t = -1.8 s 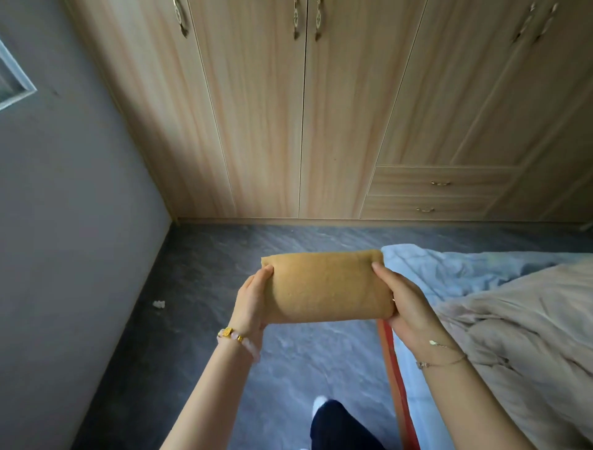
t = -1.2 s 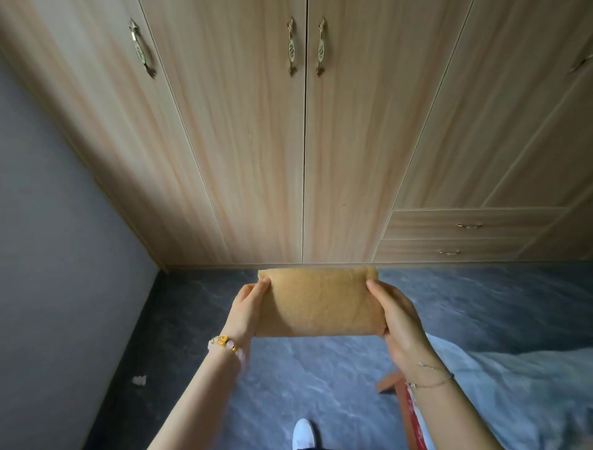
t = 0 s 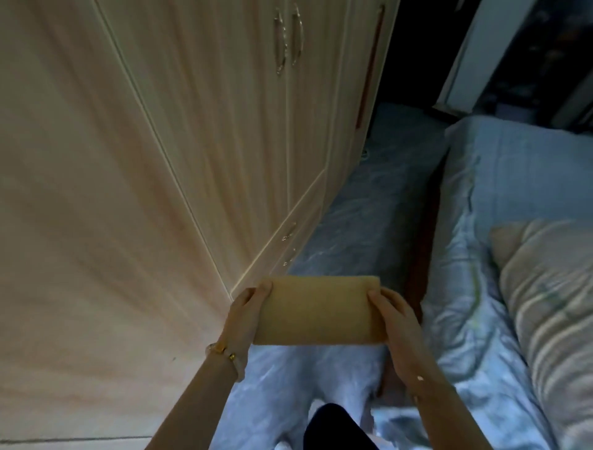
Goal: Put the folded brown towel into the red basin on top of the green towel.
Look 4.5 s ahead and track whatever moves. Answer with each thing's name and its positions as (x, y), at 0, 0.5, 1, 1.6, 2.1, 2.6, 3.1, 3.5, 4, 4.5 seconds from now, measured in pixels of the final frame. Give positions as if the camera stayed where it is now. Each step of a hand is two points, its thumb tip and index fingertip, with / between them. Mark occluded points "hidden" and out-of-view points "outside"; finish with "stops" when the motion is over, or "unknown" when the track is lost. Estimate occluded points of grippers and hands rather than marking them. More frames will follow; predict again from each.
folded tan-brown towel: (320, 310) (363, 207) (390, 156) (410, 102) (428, 88) (448, 73) (447, 63) (437, 49) (415, 48) (403, 49)
left hand: (269, 277)/(275, 288) (334, 176)/(333, 187) (369, 127)/(357, 148) (392, 86)/(394, 90) (413, 74)/(414, 79) (432, 63)/(432, 67) (432, 55)/(428, 64) (421, 44)/(423, 47) (401, 46)/(400, 52) (396, 48)/(395, 53)
right hand: (370, 290)/(367, 285) (402, 200)/(400, 199) (423, 149)/(423, 149) (437, 99)/(436, 101) (452, 86)/(450, 88) (468, 70)/(466, 71) (466, 55)/(465, 59) (451, 44)/(452, 45) (424, 38)/(422, 42) (405, 41)/(401, 45)

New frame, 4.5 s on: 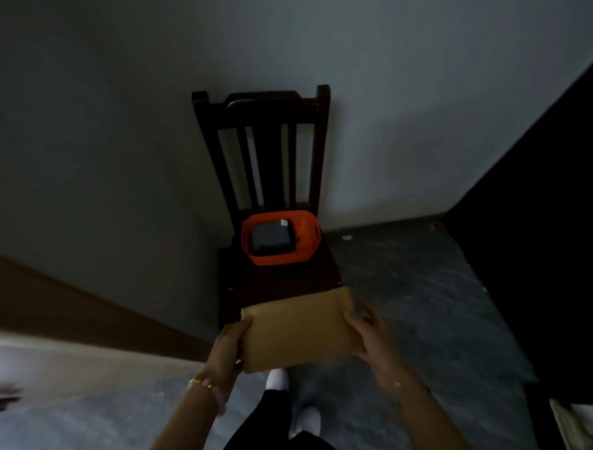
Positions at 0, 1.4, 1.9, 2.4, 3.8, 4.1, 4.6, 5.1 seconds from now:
folded tan-brown towel: (298, 329) (277, 236) (277, 242) (282, 248) (258, 243) (249, 251) (254, 260) (255, 259)
folded dark green towel with white tag: (272, 237) (272, 237) (272, 237) (272, 237) (272, 237) (272, 237) (273, 239) (283, 229)
left hand: (249, 317)/(254, 322) (254, 229)/(247, 235) (251, 242)/(244, 233) (262, 250)/(262, 239) (256, 237)/(254, 242) (247, 245)/(240, 255) (251, 251)/(242, 266) (245, 249)/(238, 265)
right hand: (343, 308)/(353, 297) (298, 222)/(304, 224) (301, 239)/(302, 229) (306, 246)/(300, 242) (277, 239)/(275, 236) (288, 231)/(291, 231) (280, 234)/(289, 238) (284, 226)/(293, 227)

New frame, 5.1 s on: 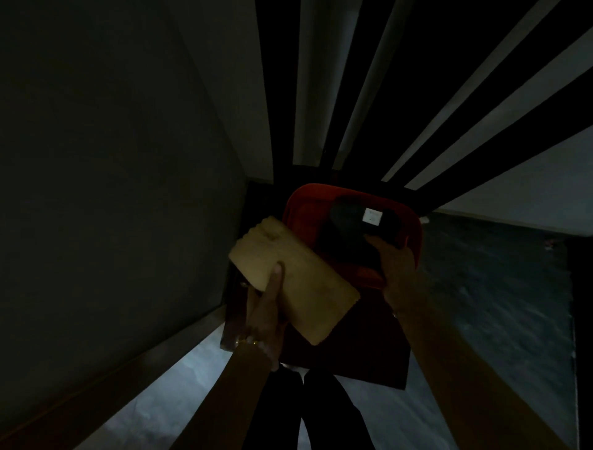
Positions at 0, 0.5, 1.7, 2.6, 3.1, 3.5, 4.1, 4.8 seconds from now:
folded tan-brown towel: (295, 279) (307, 294) (293, 283) (425, 282) (424, 251) (344, 264) (384, 229) (389, 232)
folded dark green towel with white tag: (359, 230) (360, 263) (356, 275) (357, 272) (354, 257) (354, 229) (339, 225) (342, 224)
left hand: (282, 265)/(263, 269) (305, 284)/(299, 278) (343, 277)/(332, 259) (321, 273)/(330, 261) (319, 239)/(306, 234) (321, 216)/(315, 218) (308, 217)/(305, 218) (313, 225)/(294, 216)
right hand: (366, 234)/(377, 231) (389, 273)/(385, 262) (380, 289)/(389, 271) (381, 288)/(391, 263) (389, 271)/(393, 240) (388, 227)/(381, 222) (359, 228)/(362, 222) (363, 246)/(361, 236)

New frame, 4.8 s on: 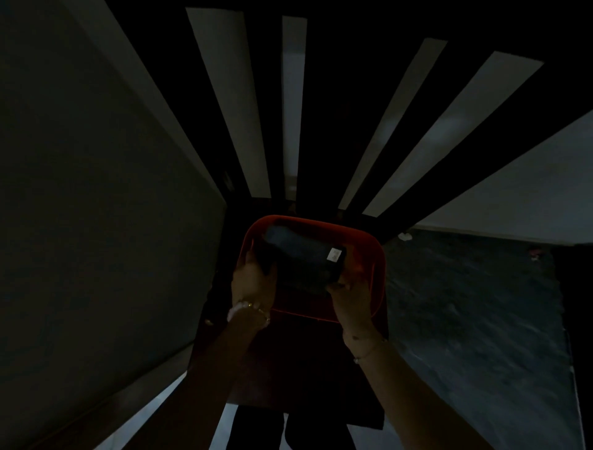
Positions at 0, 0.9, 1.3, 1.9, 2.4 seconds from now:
folded tan-brown towel: (349, 263) (344, 252) (343, 257) (341, 265) (341, 265)
left hand: (272, 259)/(254, 250) (263, 279)/(256, 278) (272, 289)/(279, 275) (234, 277)/(231, 266) (240, 276)/(233, 266)
right hand: (325, 278)/(324, 267) (328, 272)/(341, 244) (334, 272)/(345, 255) (378, 296)/(367, 307) (369, 286)/(360, 285)

